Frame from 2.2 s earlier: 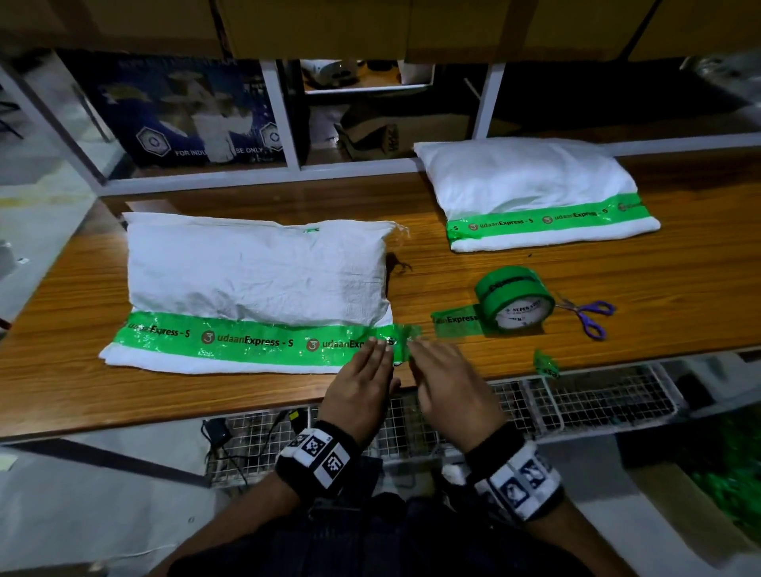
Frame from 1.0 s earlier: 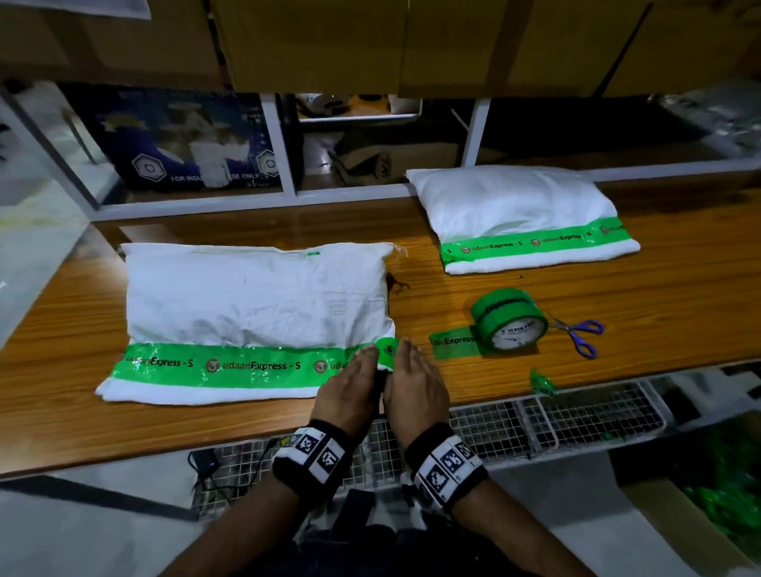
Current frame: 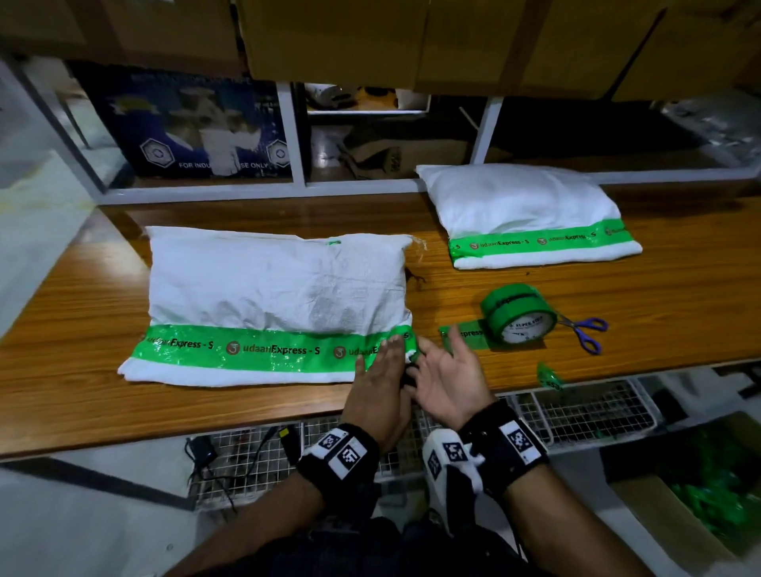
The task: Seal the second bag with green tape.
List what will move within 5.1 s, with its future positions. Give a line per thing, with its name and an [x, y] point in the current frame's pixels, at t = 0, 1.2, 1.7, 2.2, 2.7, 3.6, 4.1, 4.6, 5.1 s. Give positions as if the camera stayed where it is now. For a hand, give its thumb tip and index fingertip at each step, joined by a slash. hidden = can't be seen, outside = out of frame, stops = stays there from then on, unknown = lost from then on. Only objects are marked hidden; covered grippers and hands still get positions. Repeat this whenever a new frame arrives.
white woven bag with green tape band: [276, 305] [289, 313] [293, 309] [297, 310] [300, 312] [306, 304] [304, 300] [292, 298] [294, 295]
left hand: [401, 391]/[400, 337] [354, 386]/[346, 347] [395, 410]/[397, 354] [337, 399]/[327, 350] [258, 397]/[236, 356] [185, 376]/[146, 349] [200, 378]/[180, 338] [229, 371]/[201, 337] [341, 369]/[326, 330]
right hand: [455, 324]/[407, 329] [398, 379]/[410, 343] [435, 404]/[435, 362] [397, 401]/[388, 350] [344, 401]/[346, 355] [265, 386]/[261, 349] [225, 379]/[225, 344] [297, 371]/[301, 341] [369, 352]/[363, 323]

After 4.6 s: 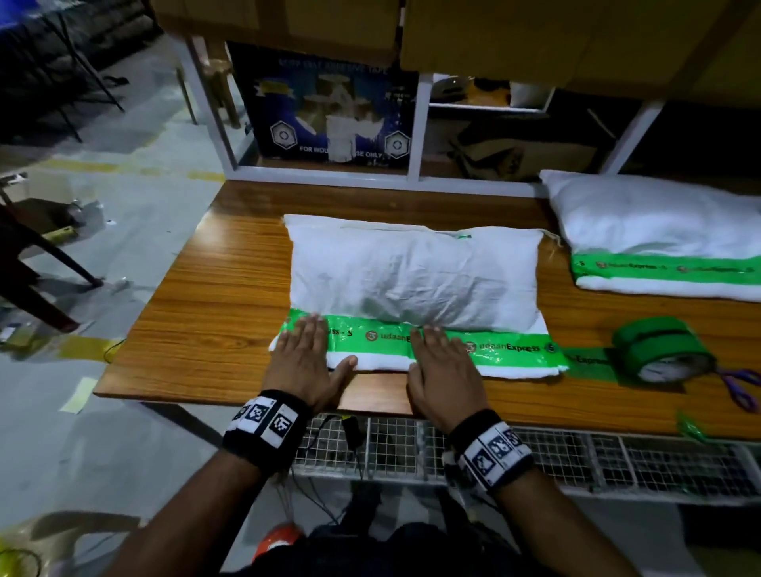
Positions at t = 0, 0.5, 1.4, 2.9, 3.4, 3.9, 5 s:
white woven bag with green tape band: [415, 295] [427, 292] [437, 291] [415, 309] [410, 311] [407, 314] [415, 306]
left hand: [352, 358]/[320, 318] [464, 376]/[444, 333] [516, 374]/[514, 315] [300, 393]/[277, 350] [303, 392]/[285, 347] [330, 398]/[318, 351] [404, 384]/[387, 345]
right hand: [414, 369]/[415, 338] [495, 364]/[481, 331] [550, 362]/[534, 333] [325, 386]/[311, 342] [355, 383]/[342, 349] [384, 390]/[372, 354] [444, 377]/[443, 337]

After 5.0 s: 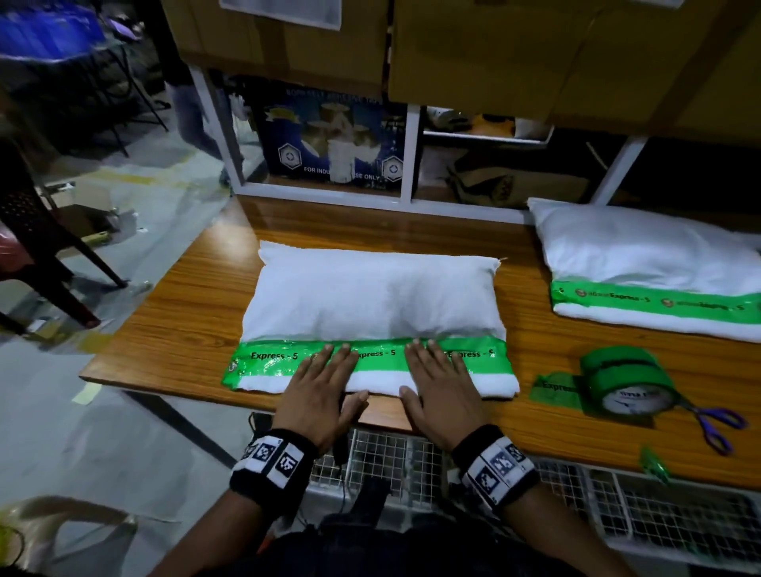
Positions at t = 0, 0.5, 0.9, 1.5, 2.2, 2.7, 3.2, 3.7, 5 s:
white woven bag with green tape band: [376, 318] [373, 319] [374, 318] [378, 317] [387, 308] [430, 247] [432, 238] stops
green tape roll: [627, 382] [627, 382] [627, 382] [627, 382] [627, 382] [627, 382] [627, 382] [627, 382] [583, 370]
left hand: [363, 393]/[355, 355] [409, 389]/[400, 354] [414, 398]/[399, 364] [367, 388]/[365, 355] [333, 342]/[342, 302] [391, 287]/[397, 248] [393, 274]/[394, 238] [432, 335]/[437, 295] [528, 447]/[511, 403]
right hand: [403, 389]/[410, 351] [459, 380]/[454, 351] [482, 400]/[486, 365] [494, 405]/[487, 362] [422, 356]/[416, 311] [482, 292]/[461, 248] [481, 275]/[468, 237] [533, 358]/[520, 332] [620, 410]/[630, 359]

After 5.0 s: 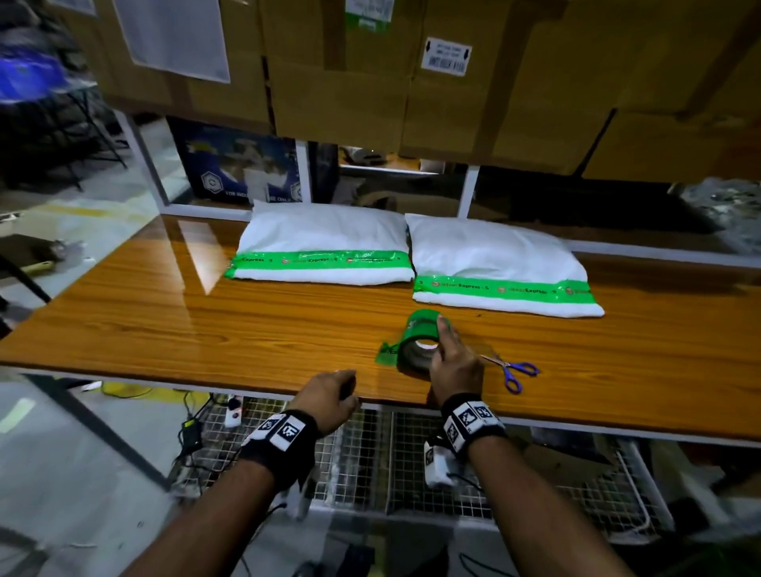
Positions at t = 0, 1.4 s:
green tape roll: [426, 341] [543, 339]
left hand: [357, 392]/[353, 362] [388, 366]/[394, 345]
right hand: [433, 362]/[436, 321] [553, 338]/[551, 358]

